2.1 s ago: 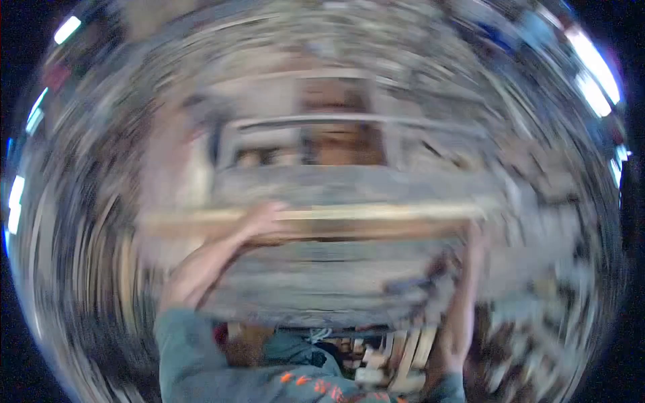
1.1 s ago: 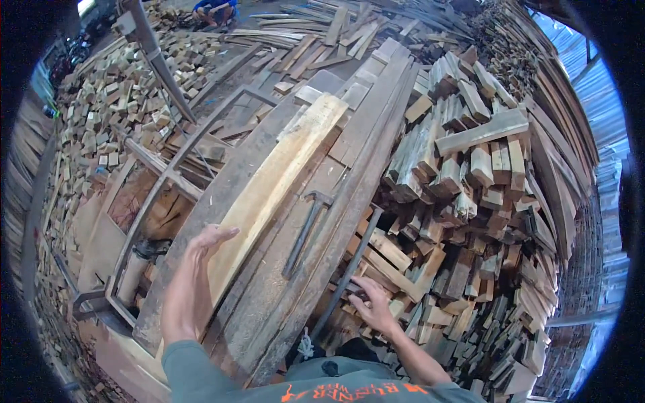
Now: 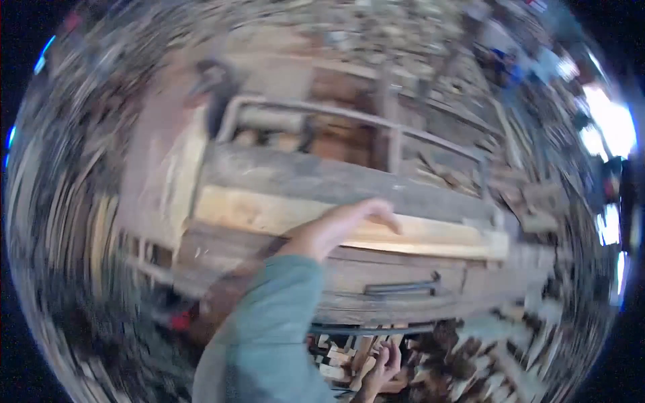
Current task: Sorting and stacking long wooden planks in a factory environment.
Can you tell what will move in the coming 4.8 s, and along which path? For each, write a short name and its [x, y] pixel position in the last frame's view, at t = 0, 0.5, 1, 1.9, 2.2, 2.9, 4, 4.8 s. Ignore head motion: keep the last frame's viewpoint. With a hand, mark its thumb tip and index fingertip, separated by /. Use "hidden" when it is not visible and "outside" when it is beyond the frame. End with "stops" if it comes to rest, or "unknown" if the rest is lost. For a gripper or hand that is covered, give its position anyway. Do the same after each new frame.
wide pale yellow plank: [358, 224] [457, 245] [493, 401] outside outside stops
left hand: [398, 231]/[398, 223] [410, 232]/[407, 229] outside unknown
right hand: [390, 352]/[395, 345] [325, 353]/[337, 343] [310, 384]/[342, 377] outside outside outside outside outside

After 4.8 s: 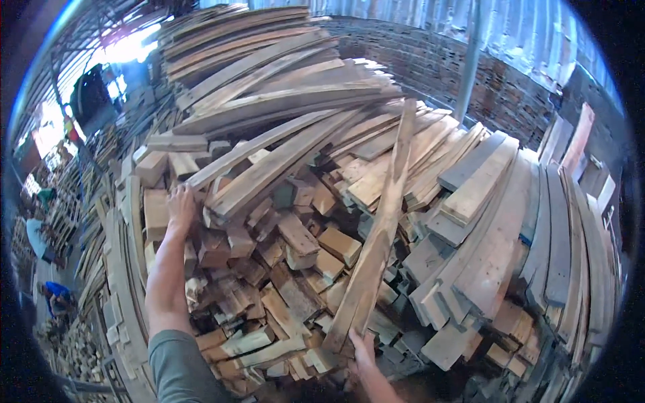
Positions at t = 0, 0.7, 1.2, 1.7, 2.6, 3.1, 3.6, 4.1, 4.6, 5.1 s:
brown and cream streaked plank: [383, 227] [386, 225] [394, 219] [399, 227] [395, 229] [384, 347] [375, 367] [394, 300] [415, 294] outside
narrow grey-brown plank: [257, 144] [288, 137] [307, 45] [319, 140] [369, 158] [315, 260] [332, 269] [344, 249] [368, 252] [361, 388]
left hand: [188, 200]/[186, 187] [216, 187]/[220, 173] outside [245, 205]/[246, 187] [343, 243]/[332, 229] [277, 356]/[283, 359] [306, 372]/[313, 367] [297, 375]/[264, 362] [316, 395]/[285, 374] outside
right hand: [350, 331]/[348, 326] [345, 329]/[338, 323] [339, 331]/[331, 325] [337, 327]/[332, 321] [328, 323]/[340, 311] [331, 384]/[321, 364] [330, 389]/[307, 368] [277, 374]/[256, 364] [287, 396]/[263, 384] outside

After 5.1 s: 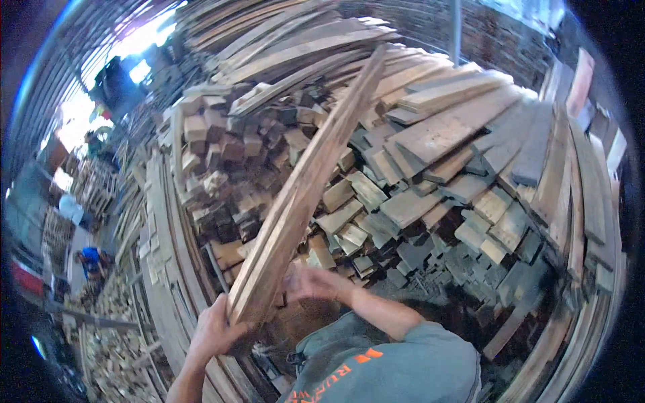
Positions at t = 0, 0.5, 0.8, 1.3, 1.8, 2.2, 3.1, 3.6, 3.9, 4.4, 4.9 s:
brown and cream streaked plank: [310, 186] [297, 253] [307, 253] [257, 240] [145, 195] [84, 397] [180, 368] [201, 356] [181, 345] [183, 338] [185, 340]
narrow grey-brown plank: [297, 181] [288, 249] [298, 250] [246, 239] [136, 203] outside [189, 385] [203, 369] [179, 353] [182, 345] [184, 349]
left hand: [249, 328]/[230, 306] outside outside outside/[256, 396] [172, 374]/[129, 366] unknown
right hand: [295, 283]/[279, 278] [345, 177]/[314, 178] [339, 190]/[329, 185] [296, 78]/[264, 88] [80, 68]/[67, 79] unknown

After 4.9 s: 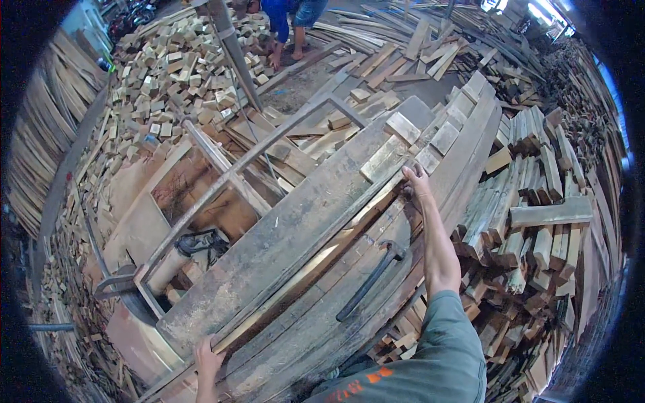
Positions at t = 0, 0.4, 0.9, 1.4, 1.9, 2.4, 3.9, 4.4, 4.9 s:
brown and cream streaked plank: [302, 277] [309, 275] [325, 266] [333, 240] [327, 237] [324, 244] [241, 305] [228, 305] [229, 307]
narrow grey-brown plank: [285, 277] [293, 272] [304, 264] hidden hidden hidden hidden hidden hidden
sliding wooden saw table: [328, 267] [328, 267] [328, 267] [328, 267] [328, 267] [328, 267] [271, 299] [261, 303] [263, 304]
left hand: [228, 351]/[214, 336] [224, 352]/[214, 337] [241, 345]/[235, 333] [255, 323]/[253, 318] [251, 324]/[253, 318] [258, 326]/[256, 317] [269, 369]/[268, 372] [264, 366]/[264, 366] [268, 362]/[267, 363]
right hand: [406, 168]/[411, 161] [406, 169]/[420, 161] [263, 304]/[268, 283] [275, 277]/[288, 263] [280, 275]/[288, 269] [280, 281]/[292, 275] [278, 267]/[293, 254] stops

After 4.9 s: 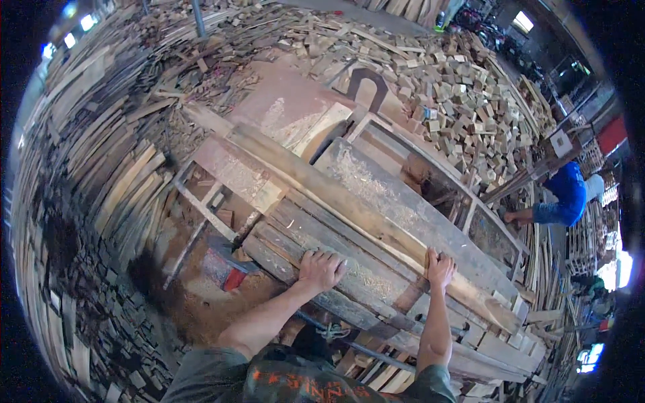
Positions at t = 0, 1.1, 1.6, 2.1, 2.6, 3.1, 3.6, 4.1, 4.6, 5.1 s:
brown and cream streaked plank: [363, 214] [378, 228] [385, 230] [407, 255] [445, 289] [454, 306] [494, 320] [525, 358] hidden hidden
sliding wooden saw table: [373, 247] [383, 259] [390, 258] [404, 280] [411, 286] stops
left hand: [344, 265]/[337, 263] [343, 263]/[335, 263] [341, 263]/[332, 263] [357, 263]/[349, 254] [390, 253]/[384, 246] [407, 286]/[399, 269] [467, 328]/[455, 318] [497, 367]/[486, 364] [490, 245]/[493, 218] [314, 229]/[304, 207]
right hand: [432, 251]/[438, 261] [431, 251]/[438, 260] [431, 250]/[437, 259] [421, 255]/[428, 263] [423, 256]/[434, 261] [453, 311]/[446, 296] [319, 321]/[347, 308] [380, 340]/[394, 357] unknown

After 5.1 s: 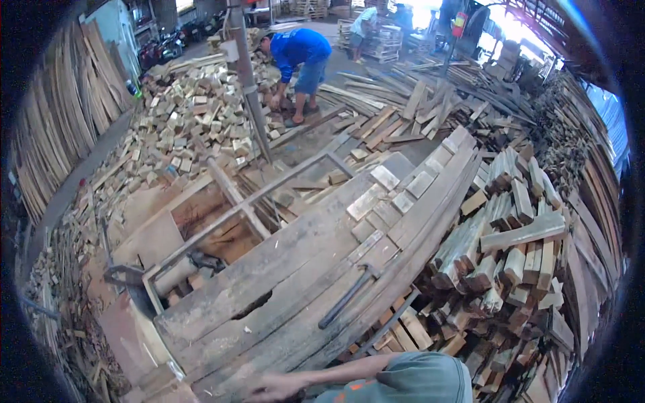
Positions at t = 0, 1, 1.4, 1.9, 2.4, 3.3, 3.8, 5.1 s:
short wooden offcut: [151, 385] [148, 378] [157, 392] [162, 401] outside hidden hidden hidden
left hand: [191, 399]/[179, 392] [170, 380]/[158, 353] [185, 392]/[169, 368] [184, 396]/[179, 380] outside/[146, 397] [170, 384]/[159, 368] outside outside
right hand: [256, 393]/[249, 391] outside outside outside outside outside outside unknown

